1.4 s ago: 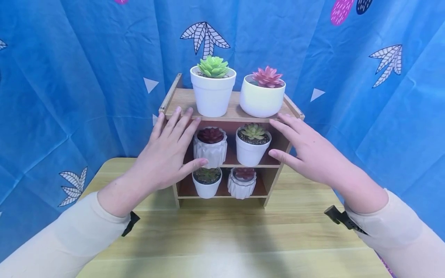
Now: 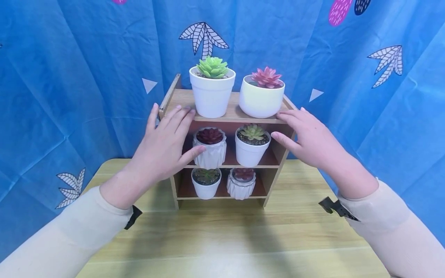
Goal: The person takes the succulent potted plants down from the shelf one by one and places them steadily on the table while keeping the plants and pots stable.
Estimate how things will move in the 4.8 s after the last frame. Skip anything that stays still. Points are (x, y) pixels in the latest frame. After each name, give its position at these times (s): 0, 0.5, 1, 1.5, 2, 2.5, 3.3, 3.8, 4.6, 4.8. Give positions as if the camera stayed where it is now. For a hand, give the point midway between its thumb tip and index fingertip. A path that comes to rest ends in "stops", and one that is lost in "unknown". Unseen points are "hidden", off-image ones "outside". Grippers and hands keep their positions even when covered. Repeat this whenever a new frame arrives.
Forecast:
left hand: (196, 130) (195, 124) (194, 121) (197, 117) stops
right hand: (272, 125) (272, 121) (272, 118) (272, 117) (271, 115) (271, 108) (275, 92) (271, 86) (267, 85) (266, 86)

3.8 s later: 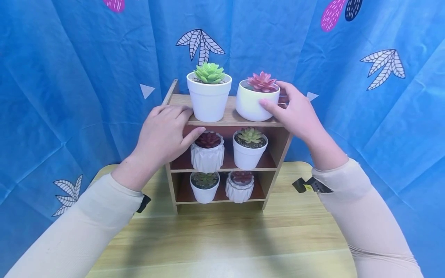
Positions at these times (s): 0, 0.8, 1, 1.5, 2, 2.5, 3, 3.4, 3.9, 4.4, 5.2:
pink succulent in round white pot: (258, 99) (258, 99) (258, 99) (258, 99) (258, 99) (262, 100) (271, 98) (278, 98) (290, 95) (304, 96) (319, 101)
right hand: (266, 89) (262, 89) (261, 90) (261, 91) (261, 91) (266, 91) (275, 90) (282, 89) (293, 86) (308, 86) (325, 92)

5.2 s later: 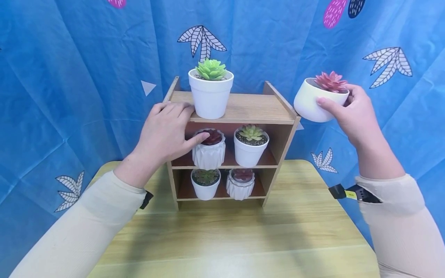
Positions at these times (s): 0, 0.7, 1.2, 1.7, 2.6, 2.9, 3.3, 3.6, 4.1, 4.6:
pink succulent in round white pot: (321, 99) (325, 107) (324, 119) (319, 132) (305, 158) (303, 163) (299, 171) (296, 174) (290, 181) (286, 186)
right hand: (327, 89) (331, 99) (330, 112) (325, 126) (309, 157) (306, 162) (303, 169) (300, 173) (292, 180) (287, 185)

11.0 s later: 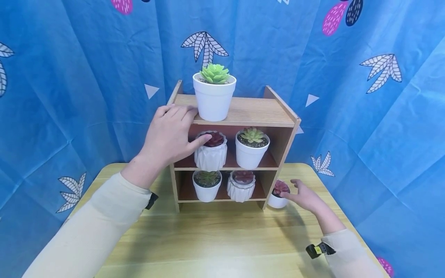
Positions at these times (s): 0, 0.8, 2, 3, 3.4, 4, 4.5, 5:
right hand: (285, 188) (283, 178) (285, 168) (290, 152) (292, 147) (294, 137) (290, 129) (283, 123)

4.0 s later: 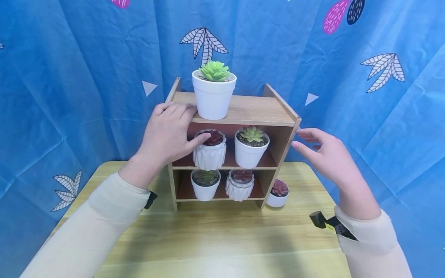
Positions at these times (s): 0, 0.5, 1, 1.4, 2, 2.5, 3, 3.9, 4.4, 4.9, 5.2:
left hand: (200, 122) (200, 123) (200, 122) (199, 122) (199, 122) (199, 122) (199, 122) (197, 116) (195, 113) (194, 98) (196, 91)
right hand: (294, 136) (291, 129) (284, 122) (277, 118) (265, 113) (257, 112) stops

